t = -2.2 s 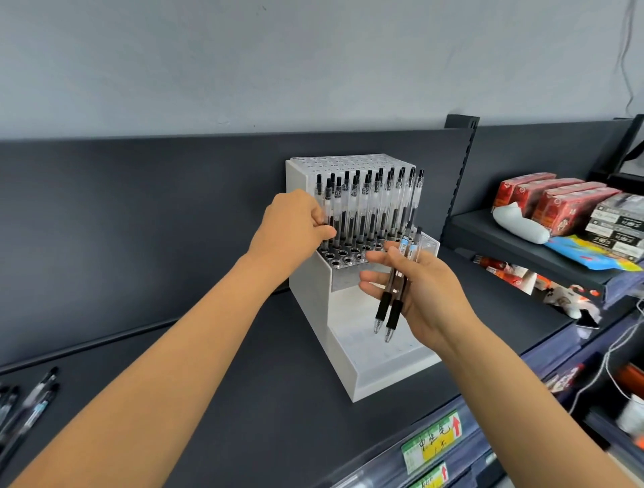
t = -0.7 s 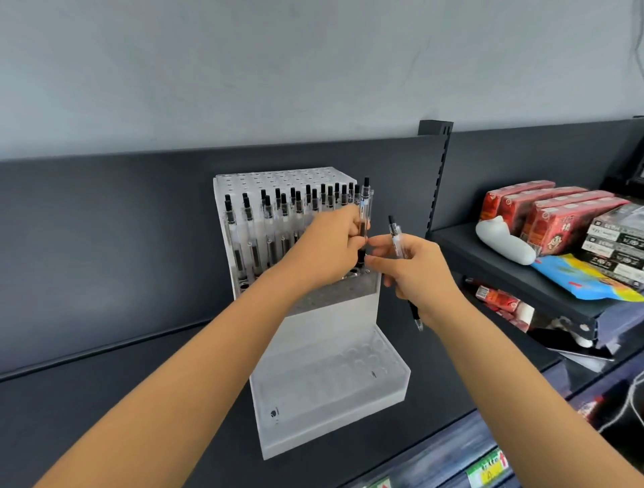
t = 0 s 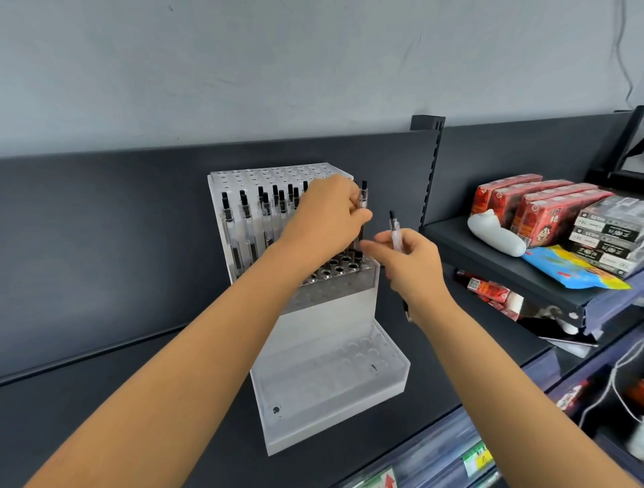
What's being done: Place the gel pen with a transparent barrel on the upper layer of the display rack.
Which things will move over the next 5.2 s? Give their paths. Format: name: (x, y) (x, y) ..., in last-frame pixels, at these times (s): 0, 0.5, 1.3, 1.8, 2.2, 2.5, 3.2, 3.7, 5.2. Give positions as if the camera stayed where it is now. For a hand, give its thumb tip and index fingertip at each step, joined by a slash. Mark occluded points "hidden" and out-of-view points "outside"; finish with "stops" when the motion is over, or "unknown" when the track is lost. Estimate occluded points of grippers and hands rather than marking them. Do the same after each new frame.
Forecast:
transparent gel pen: (401, 264) (405, 273) (345, 203) (352, 223) (349, 224) (349, 224) hidden hidden hidden
transparent gel pen: hidden hidden hidden hidden hidden hidden hidden outside (328, 191)
transparent gel pen: hidden hidden hidden hidden hidden hidden hidden outside (425, 274)
transparent gel pen: hidden hidden hidden hidden hidden hidden hidden outside (437, 271)
left hand: (365, 211)/(352, 218) (377, 236)/(356, 242) (359, 221)/(335, 232) (359, 251)/(338, 246) (361, 230)/(329, 253) (351, 231)/(336, 246) outside outside (328, 161)/(308, 164)
right hand: (362, 241)/(372, 243) (399, 235)/(380, 232) (350, 302)/(369, 254) (356, 307)/(374, 260) (345, 306)/(362, 259) (344, 317)/(356, 273) outside outside (409, 228)/(397, 236)

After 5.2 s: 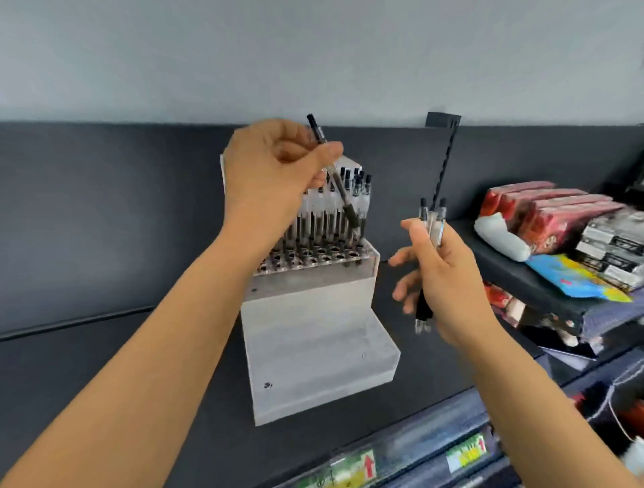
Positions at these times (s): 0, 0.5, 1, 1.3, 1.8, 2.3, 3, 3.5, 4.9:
transparent gel pen: (334, 176) (337, 204) (338, 214) (339, 214) hidden hidden hidden hidden hidden
transparent gel pen: (422, 264) (411, 259) (388, 272) (383, 281) (340, 230) (316, 196) (323, 218) (314, 204) hidden
transparent gel pen: (435, 264) (417, 261) (397, 277) (391, 282) (372, 267) (391, 274) (374, 272) (345, 250) hidden
left hand: (337, 146)/(317, 148) (353, 189)/(334, 190) (353, 206)/(329, 217) (359, 209)/(315, 219) (340, 212)/(335, 215) (317, 184)/(317, 185) (329, 214)/(320, 222) (353, 273)/(347, 263) outside
right hand: (411, 220)/(399, 227) (411, 234)/(386, 234) (386, 245)/(372, 245) (373, 262)/(367, 250) (355, 256)/(345, 231) (383, 253)/(369, 241) (366, 258)/(365, 240) (345, 237)/(340, 219) (54, 416)/(65, 357)

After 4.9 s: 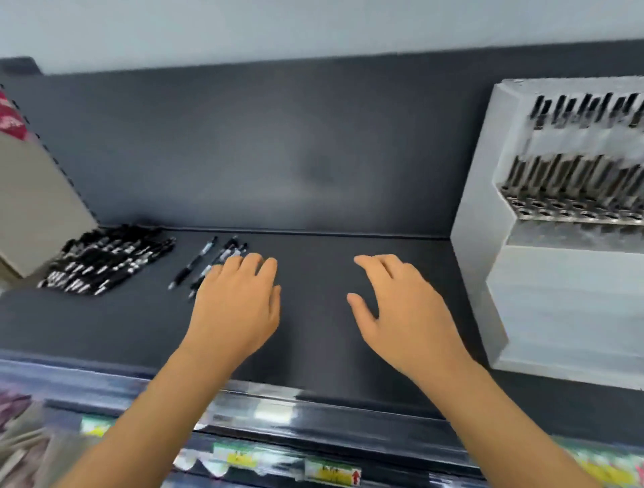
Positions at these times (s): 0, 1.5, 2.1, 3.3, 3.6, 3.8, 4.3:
transparent gel pen: (193, 264) (189, 206) outside hidden hidden hidden hidden
transparent gel pen: hidden (261, 234) outside (628, 166) (607, 172) (614, 163) (589, 143)
transparent gel pen: hidden (258, 241) outside outside outside outside (639, 281)
transparent gel pen: hidden (262, 240) outside outside outside outside outside
left hand: (271, 289)/(261, 281) (236, 201)/(246, 203) outside outside/(636, 154) outside/(611, 139) outside/(618, 134) (597, 144)/(588, 151)
right hand: (349, 291)/(353, 252) (255, 195)/(255, 217) outside outside (617, 193)/(595, 208) (595, 201)/(606, 192) (643, 239)/(636, 237)

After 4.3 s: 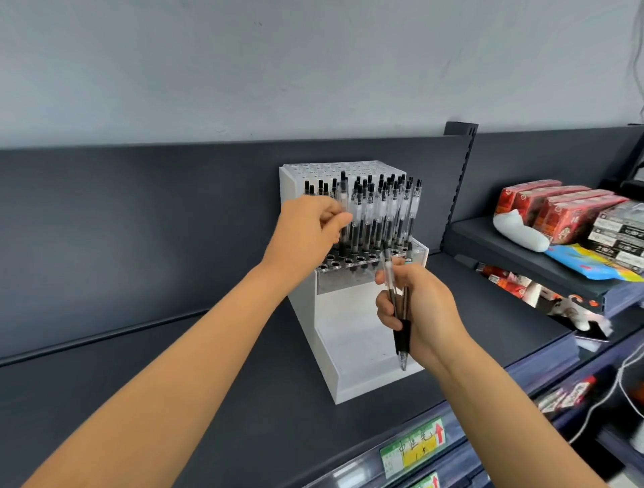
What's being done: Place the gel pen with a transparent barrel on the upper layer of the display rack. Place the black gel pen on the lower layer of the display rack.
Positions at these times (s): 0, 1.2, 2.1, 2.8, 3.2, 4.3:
transparent gel pen: (394, 302) (316, 191) hidden hidden hidden hidden
transparent gel pen: (406, 305) (406, 294) (366, 265) (302, 210) (309, 223) hidden
left hand: (348, 213)/(346, 216) (325, 198)/(318, 200) (356, 269)/(355, 255) (318, 228)/(317, 229) (317, 245)/(314, 248) (242, 350)/(211, 328)
right hand: (389, 272)/(384, 273) (393, 243)/(375, 250) (365, 244)/(356, 233) (330, 291)/(324, 289) (325, 306)/(321, 299) (270, 362)/(274, 326)

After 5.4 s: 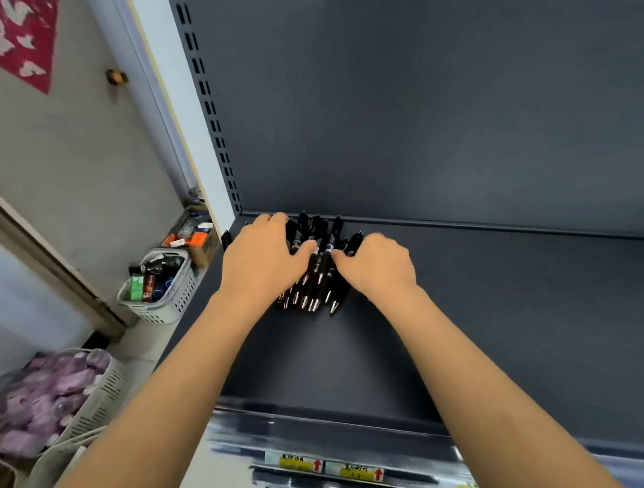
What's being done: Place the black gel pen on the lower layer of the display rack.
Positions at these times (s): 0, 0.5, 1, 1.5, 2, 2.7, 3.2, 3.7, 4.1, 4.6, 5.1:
black gel pen: hidden hidden hidden hidden (329, 252) outside outside outside outside stops
black gel pen: hidden hidden hidden (334, 265) (350, 250) hidden hidden outside outside outside outside
black gel pen: hidden hidden hidden (358, 266) (393, 258) outside outside outside outside outside outside
black gel pen: hidden hidden hidden (373, 272) (399, 267) outside outside outside outside outside outside
left hand: (314, 237)/(286, 220) (315, 204)/(300, 182) (320, 214)/(308, 193) (331, 217)/(321, 199) (371, 227)/(361, 214) outside outside outside outside outside outside
right hand: (335, 251)/(361, 258) (338, 255)/(353, 262) (350, 248)/(383, 244) (348, 249)/(379, 244) (386, 238)/(382, 238) outside outside outside outside outside outside

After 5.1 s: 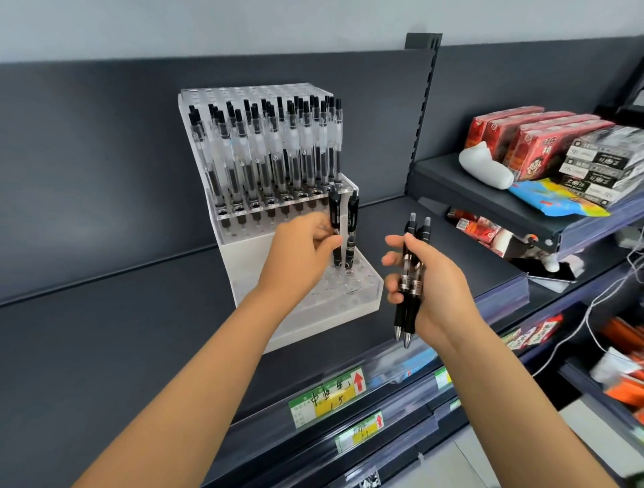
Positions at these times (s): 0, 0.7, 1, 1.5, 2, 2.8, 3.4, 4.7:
black gel pen: (406, 277) (383, 279) (384, 279) (373, 281) (306, 224) (333, 231) (324, 236) (324, 237)
black gel pen: (417, 282) (397, 285) (398, 286) (385, 289) (398, 283) (395, 284) (369, 267) (311, 240)
left hand: (339, 235)/(335, 234) (329, 241)/(334, 254) (328, 244)/(332, 255) (373, 263)/(368, 264) (314, 213)/(304, 214) (348, 224)/(327, 234) (327, 227)/(303, 247) (320, 258)/(290, 263)
right hand: (401, 236)/(382, 241) (379, 241)/(365, 239) (382, 242)/(368, 240) (370, 244)/(352, 239) (392, 229)/(369, 244) (400, 246)/(375, 245) (373, 242)/(374, 231) (330, 312)/(323, 258)

